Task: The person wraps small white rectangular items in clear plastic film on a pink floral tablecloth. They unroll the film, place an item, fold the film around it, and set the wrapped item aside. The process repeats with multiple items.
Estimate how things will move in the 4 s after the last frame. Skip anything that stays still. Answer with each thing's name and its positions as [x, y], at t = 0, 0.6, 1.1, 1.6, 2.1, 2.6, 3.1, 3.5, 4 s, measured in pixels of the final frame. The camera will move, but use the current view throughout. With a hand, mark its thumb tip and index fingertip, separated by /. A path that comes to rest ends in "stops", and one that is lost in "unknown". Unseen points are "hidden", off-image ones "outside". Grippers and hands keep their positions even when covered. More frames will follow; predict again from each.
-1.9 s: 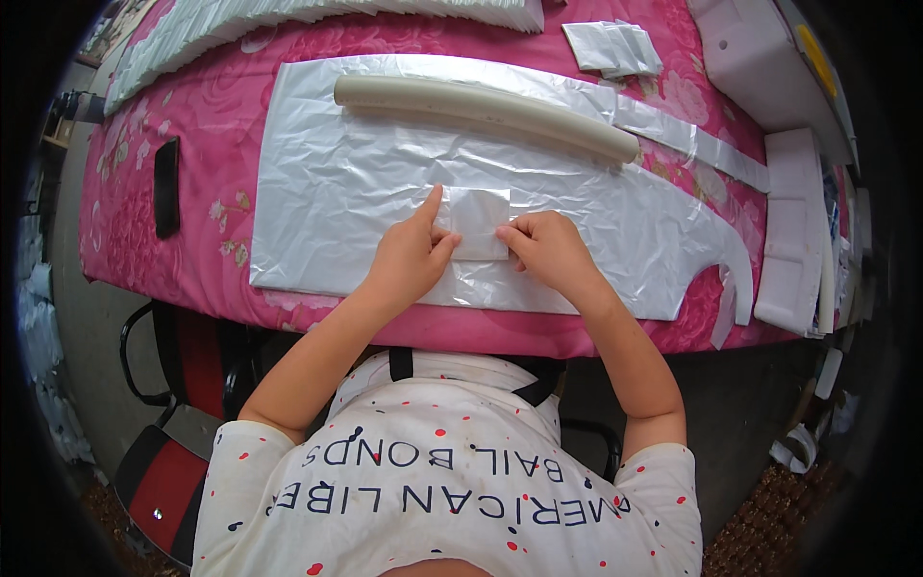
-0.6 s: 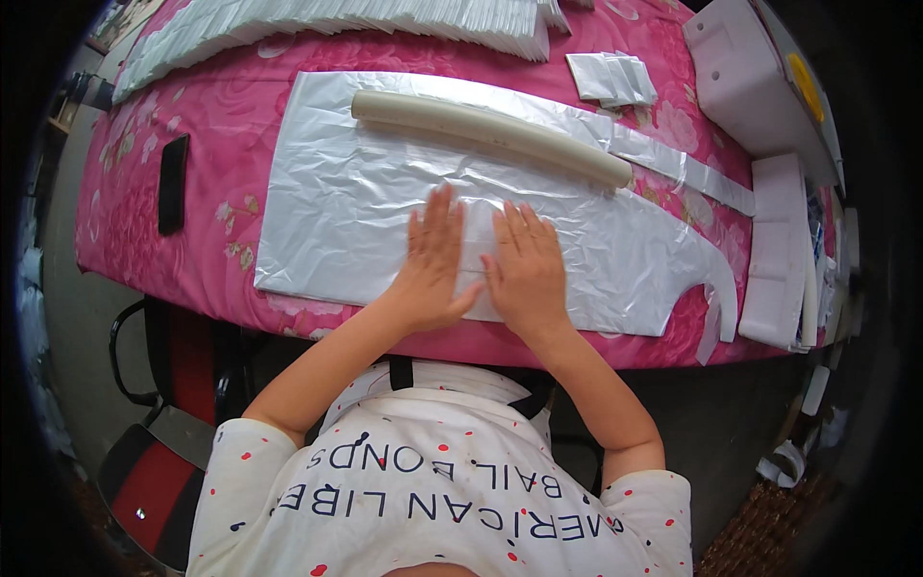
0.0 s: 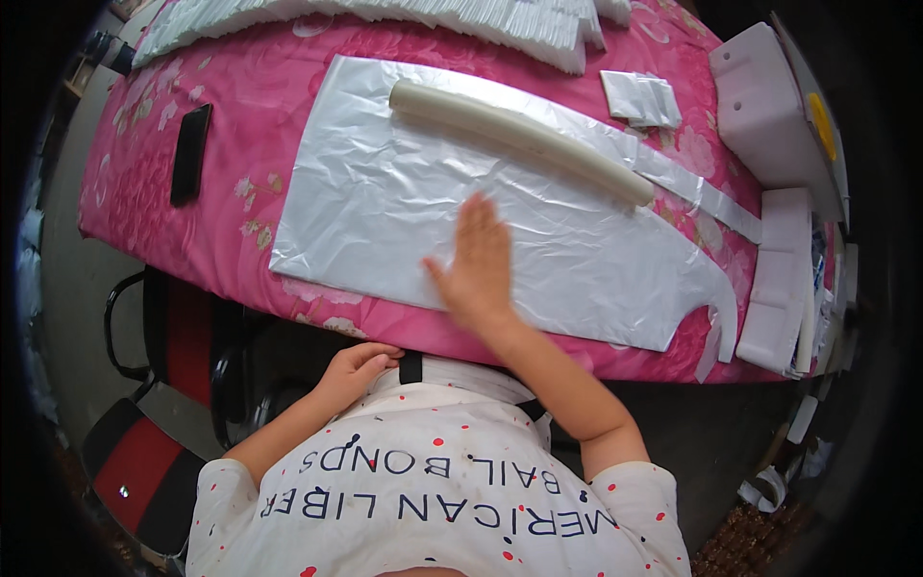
small folded white plastic packet: [456, 280] [415, 311] [446, 292] [458, 286] [476, 288] [477, 279] [622, 89] [614, 87] [614, 87]
left hand: [384, 358]/[397, 351] [410, 323]/[418, 305] [426, 306]/[436, 302] [437, 300]/[446, 284] [448, 303]/[464, 269] [448, 291]/[460, 250] [441, 266]/[432, 189] [431, 273]/[434, 214] [449, 343]/[461, 303]
right hand: [423, 263]/[463, 206] [446, 312]/[442, 304] [482, 299]/[471, 258] [492, 288]/[489, 263] [515, 285]/[514, 269] [515, 277]/[513, 252] [631, 99]/[643, 95] [635, 89]/[654, 71] unknown

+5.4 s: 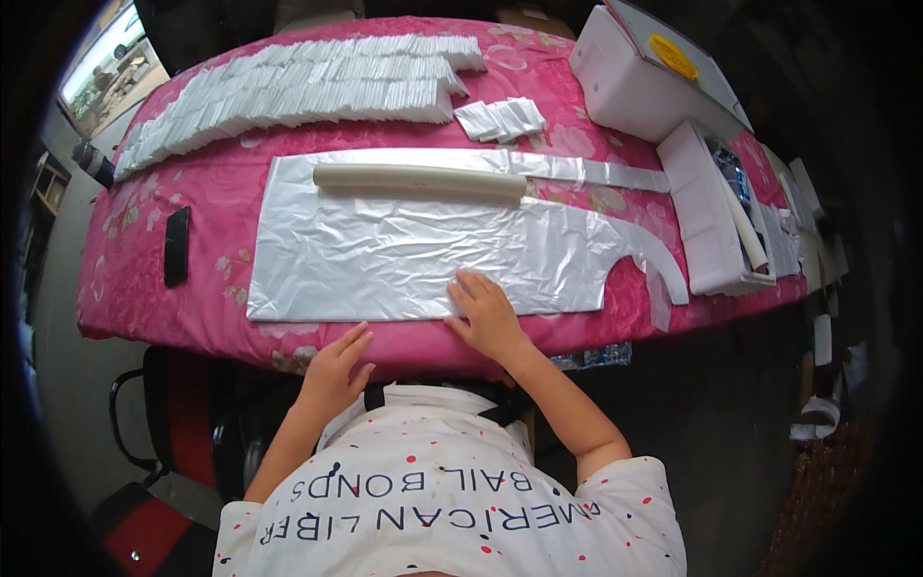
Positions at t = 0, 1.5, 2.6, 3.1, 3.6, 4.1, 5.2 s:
beige plastic tube: [420, 182] [419, 182] [464, 267] [470, 271] stops
thin white plastic apron sheet: [440, 242] [440, 242] [481, 249] [494, 245] [435, 234] [425, 237] [402, 239]
left hand: [370, 369]/[370, 335] [394, 313]/[401, 277] [472, 306]/[481, 264] [485, 310]/[489, 269] [455, 261]/[458, 259] [452, 265]/[448, 271] [354, 237]/[355, 203]
right hand: [450, 320]/[452, 285] [482, 213]/[481, 181] [635, 249]/[640, 236] [622, 251]/[630, 252] [459, 315]/[450, 280] [499, 274]/[500, 265] [475, 356]/[496, 362]

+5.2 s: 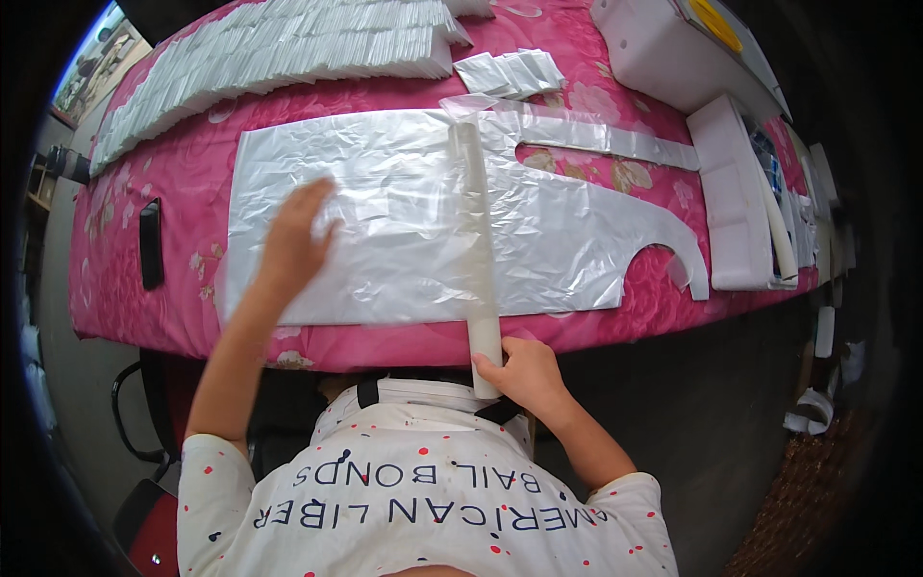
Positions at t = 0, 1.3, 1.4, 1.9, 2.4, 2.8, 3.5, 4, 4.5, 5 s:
beige plastic tube: [477, 260] [495, 255] [495, 255] [495, 255] [495, 255] [495, 255] [484, 256] [326, 248] [267, 243] [305, 208]
thin white plastic apron sheet: [392, 219] [398, 212] [401, 210] [401, 211] [378, 212] [366, 206] [359, 215] [305, 229] [265, 219] [309, 162]
left hand: [333, 224]/[333, 185] [477, 275]/[473, 224] [476, 275]/[473, 224] [474, 276]/[471, 223] [483, 274]/[479, 222] [472, 262]/[473, 215] [394, 124]/[422, 131] [218, 304]/[236, 289] [287, 353]/[250, 325] [284, 354]/[329, 311]
right hand: [475, 359]/[498, 360] [520, 99]/[514, 96] [558, 94]/[551, 85] [727, 123]/[718, 102] [245, 231]/[247, 210] [279, 292]/[266, 243] [466, 281]/[455, 230] [347, 278]/[324, 238] [244, 255]/[236, 202] [258, 189]/[281, 162]

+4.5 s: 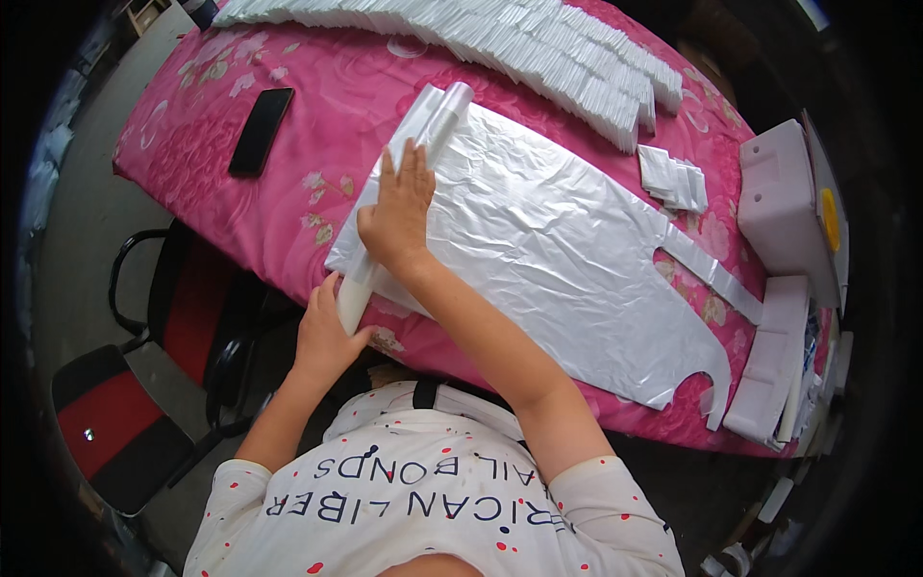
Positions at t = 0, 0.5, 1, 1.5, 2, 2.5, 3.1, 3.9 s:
beige plastic tube: [399, 206] [497, 213] [533, 257] [485, 309] [441, 327] [443, 336] [487, 325] [526, 295]
thin white plastic apron sheet: [405, 180] [525, 176] [565, 232] [522, 289] [491, 300] [502, 302] [573, 277] [572, 253]
left hand: [369, 323]/[342, 277] [424, 349]/[462, 317] [454, 381]/[490, 365] [441, 347]/[441, 357] [407, 364]/[408, 380] [406, 383]/[404, 377] [435, 330]/[456, 297] [504, 402]/[532, 339]
right hand: [372, 205]/[393, 149] [496, 181]/[495, 155] [537, 248]/[529, 215] [579, 231]/[579, 226] [586, 237]/[576, 232] [598, 236]/[595, 242] [649, 226]/[645, 226] [613, 214]/[628, 197]

